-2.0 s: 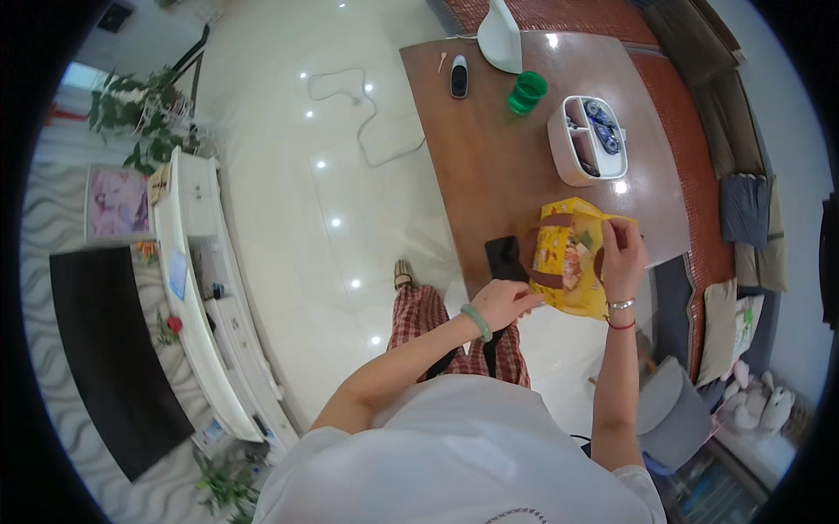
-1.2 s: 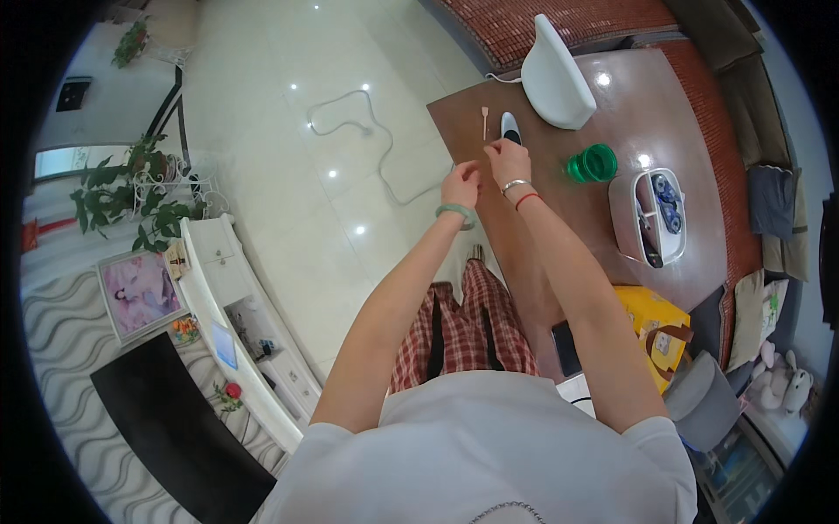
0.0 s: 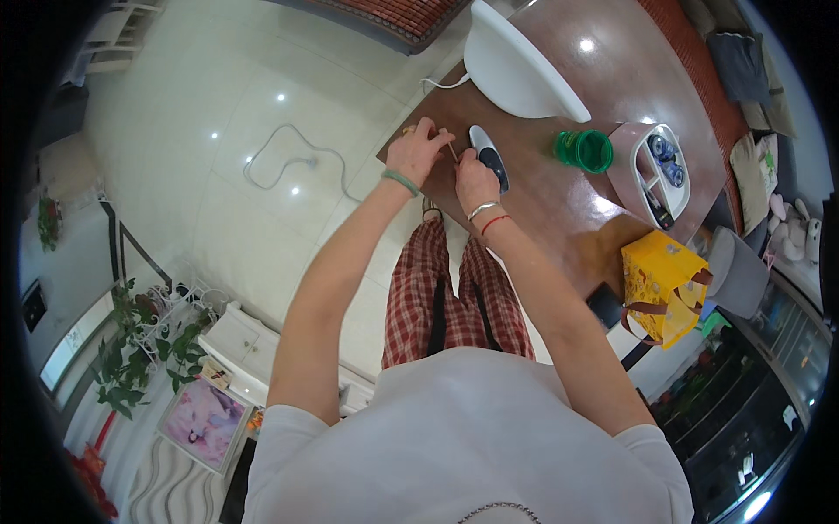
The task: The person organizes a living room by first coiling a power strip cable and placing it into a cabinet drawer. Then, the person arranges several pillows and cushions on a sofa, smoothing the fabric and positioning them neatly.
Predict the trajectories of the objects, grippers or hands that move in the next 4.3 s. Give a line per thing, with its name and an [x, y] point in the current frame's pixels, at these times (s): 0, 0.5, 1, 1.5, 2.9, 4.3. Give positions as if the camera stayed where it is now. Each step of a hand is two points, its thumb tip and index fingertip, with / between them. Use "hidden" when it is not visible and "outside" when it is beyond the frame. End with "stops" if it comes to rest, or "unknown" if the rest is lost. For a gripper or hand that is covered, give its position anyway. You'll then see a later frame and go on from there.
small pink stick: [451, 148] [452, 145] [459, 147] [581, 211] hidden hidden
left hand: [435, 152]/[447, 133] [436, 144]/[438, 128] [445, 147]/[444, 141] [537, 217]/[546, 207] [528, 259]/[529, 251] [386, 189]/[392, 185]
right hand: [464, 166]/[468, 163] [460, 168]/[462, 166] [457, 172]/[465, 164] [566, 198]/[561, 205] [537, 259]/[538, 253] [427, 100]/[430, 90]

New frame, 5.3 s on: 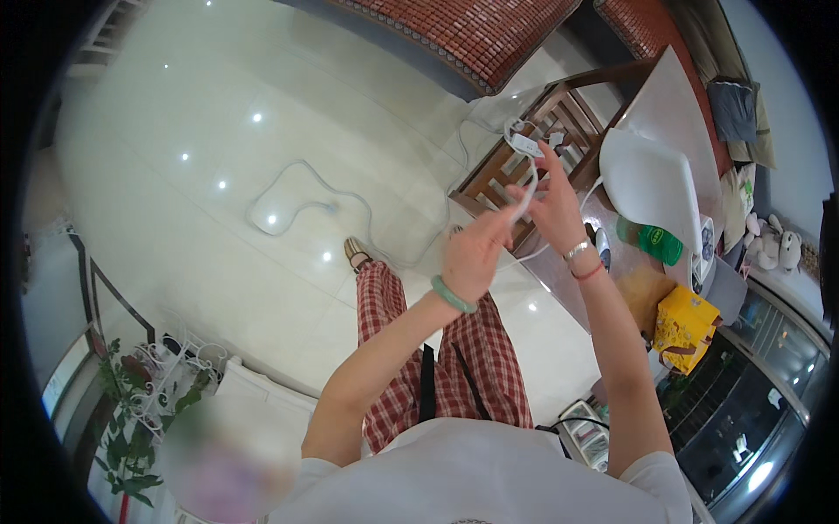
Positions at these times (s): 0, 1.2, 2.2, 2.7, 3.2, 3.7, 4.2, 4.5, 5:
white power adapter with cord: [528, 196] [557, 168] [603, 79] [610, 145] [633, 116] [628, 87] [615, 106] [627, 114] [627, 114]
left hand: [504, 228]/[518, 205] [529, 177]/[525, 160] [678, 149]/[669, 140] [666, 203]/[665, 203] [681, 225]/[683, 214] [687, 160]/[693, 140] [612, 99]/[609, 84] [611, 93]/[605, 93] [555, 91]/[558, 92]
right hand: [518, 181]/[527, 163] [736, 323]/[724, 285] [706, 222]/[704, 227] [681, 160]/[662, 163] [687, 170]/[677, 167] [661, 182]/[657, 188] [659, 184]/[663, 190] [661, 174]/[679, 176] [727, 185]/[723, 175]

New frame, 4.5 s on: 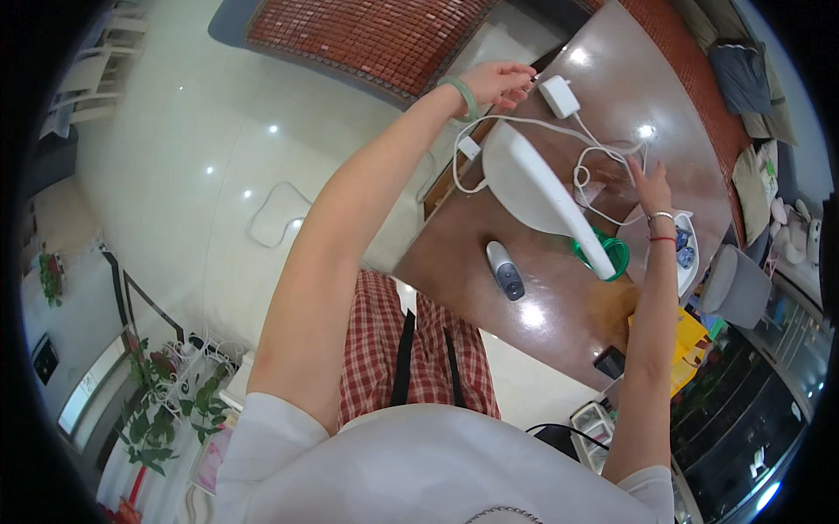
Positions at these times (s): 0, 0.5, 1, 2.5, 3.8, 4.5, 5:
white power strip with grey cable: [468, 148] [468, 148] [439, 151] [446, 164] [308, 238] [288, 251] [324, 285]
left hand: [533, 82]/[536, 82] [473, 92]/[485, 92] [413, 189]/[429, 184] [417, 192]/[412, 188] [291, 229]/[299, 221] [297, 263]/[287, 255] [331, 297]/[324, 274]
right hand: [630, 163]/[659, 163] [698, 171]/[697, 159] [421, 152]/[414, 157] [428, 134]/[433, 138] [350, 263]/[349, 266] [357, 265]/[362, 259] [327, 234]/[326, 226]

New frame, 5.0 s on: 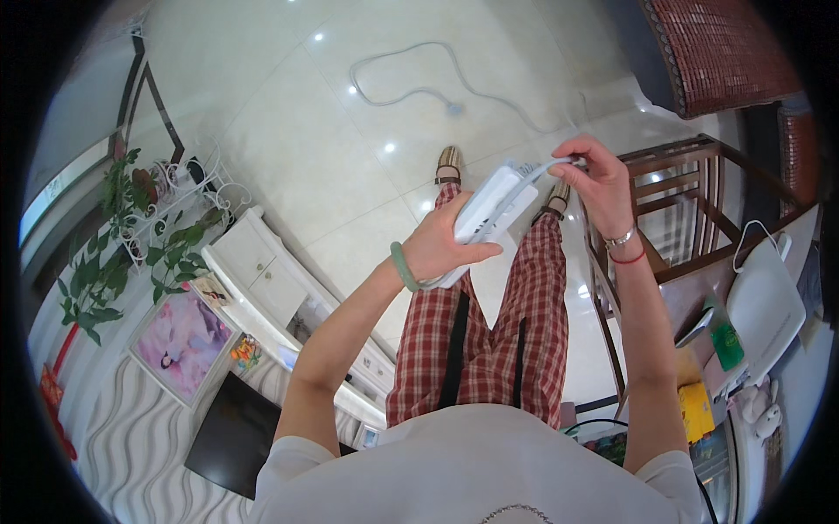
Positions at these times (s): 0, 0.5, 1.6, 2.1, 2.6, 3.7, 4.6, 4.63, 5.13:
white power strip with grey cable: [482, 220] [505, 191] [413, 101] [486, 202] [495, 204] [365, 125] [429, 220] [430, 218] [362, 121]
left hand: [500, 252]/[489, 205] [522, 193]/[526, 179] [443, 112]/[417, 97] [495, 248]/[479, 185] [509, 233]/[505, 198] [397, 135]/[372, 122] [426, 266]/[445, 219] [425, 265]/[448, 219] [355, 106]/[378, 86]
right hand: [554, 167]/[558, 155] [569, 144]/[550, 136] [492, 257]/[499, 255] [558, 168]/[574, 149] [553, 147]/[520, 142] [473, 241]/[478, 235] [490, 137]/[493, 129] [491, 130]/[489, 126] [433, 168]/[413, 170]

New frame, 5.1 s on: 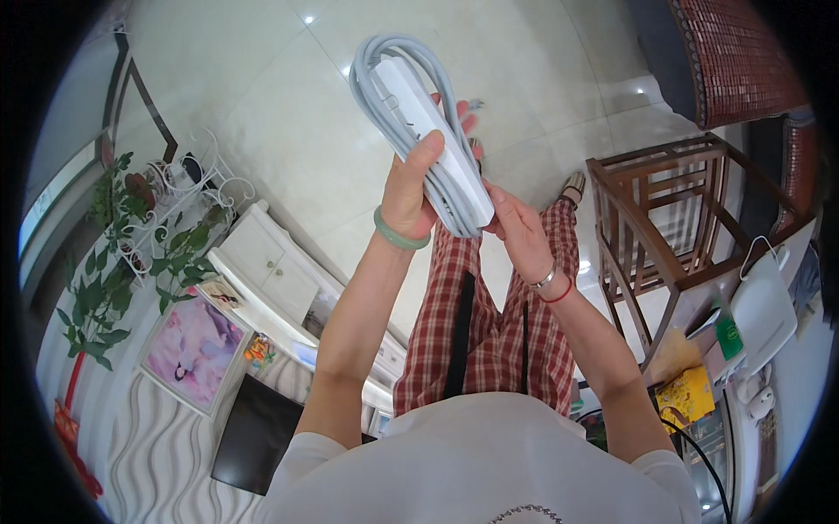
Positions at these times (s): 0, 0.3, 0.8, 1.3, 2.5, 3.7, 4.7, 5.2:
white power strip with grey cable: [426, 138] [363, 135] [344, 179] [322, 212] [479, 249] [352, 236] [339, 312] [321, 329]
left hand: [437, 130]/[441, 98] [375, 130]/[363, 101] [369, 173]/[349, 166] [320, 182]/[318, 182] [477, 295]/[493, 240] [377, 240]/[351, 225] [328, 320]/[339, 305] [312, 335]/[318, 319]
right hand: [500, 191]/[472, 187] [457, 234]/[453, 231] [502, 273]/[504, 265] [502, 311]/[500, 303] [512, 155]/[505, 141] [454, 271]/[448, 264] [346, 299]/[356, 294] [336, 352]/[339, 327]

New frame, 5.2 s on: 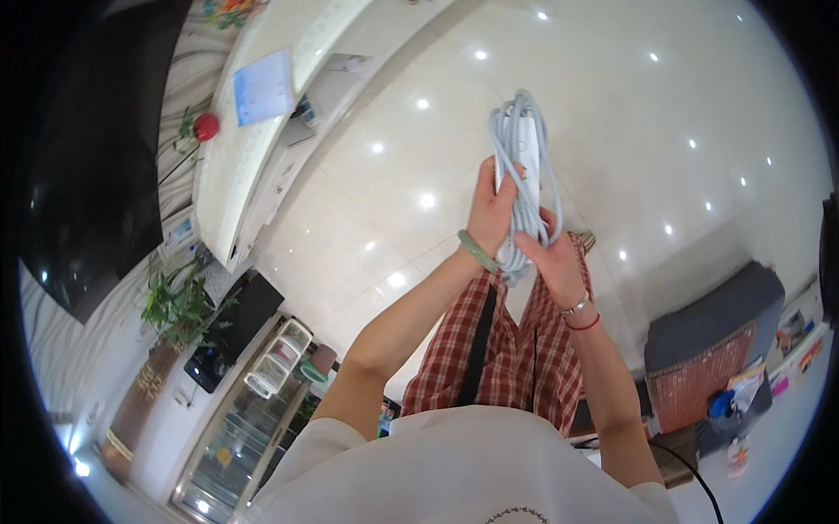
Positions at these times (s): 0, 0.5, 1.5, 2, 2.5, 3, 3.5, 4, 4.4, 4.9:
white power strip with grey cable: [523, 181] [485, 143] [495, 72] [461, 37] [461, 25] [470, 34] [423, 28] [415, 30] hidden hidden
white cabinet door: [391, 24] [391, 24] [391, 24] [391, 24] [394, 33] [393, 43] [391, 87] [361, 51] stops
left hand: [512, 168]/[518, 160] [498, 136]/[495, 138] [510, 73]/[494, 66] [441, 30]/[461, 34] [421, 4]/[431, 11] [437, 43]/[443, 46] [432, 111]/[437, 112] [410, 52]/[404, 50] [401, 24]/[402, 23] [420, 39]/[418, 36]
right hand: [522, 234]/[527, 205] [511, 202]/[520, 169] [497, 109]/[511, 79] [463, 63]/[474, 40] [466, 41]/[472, 23] [480, 51]/[484, 27] [428, 39]/[434, 21] [407, 32]/[416, 14] [410, 20]/[410, 6] [414, 30]/[412, 17]

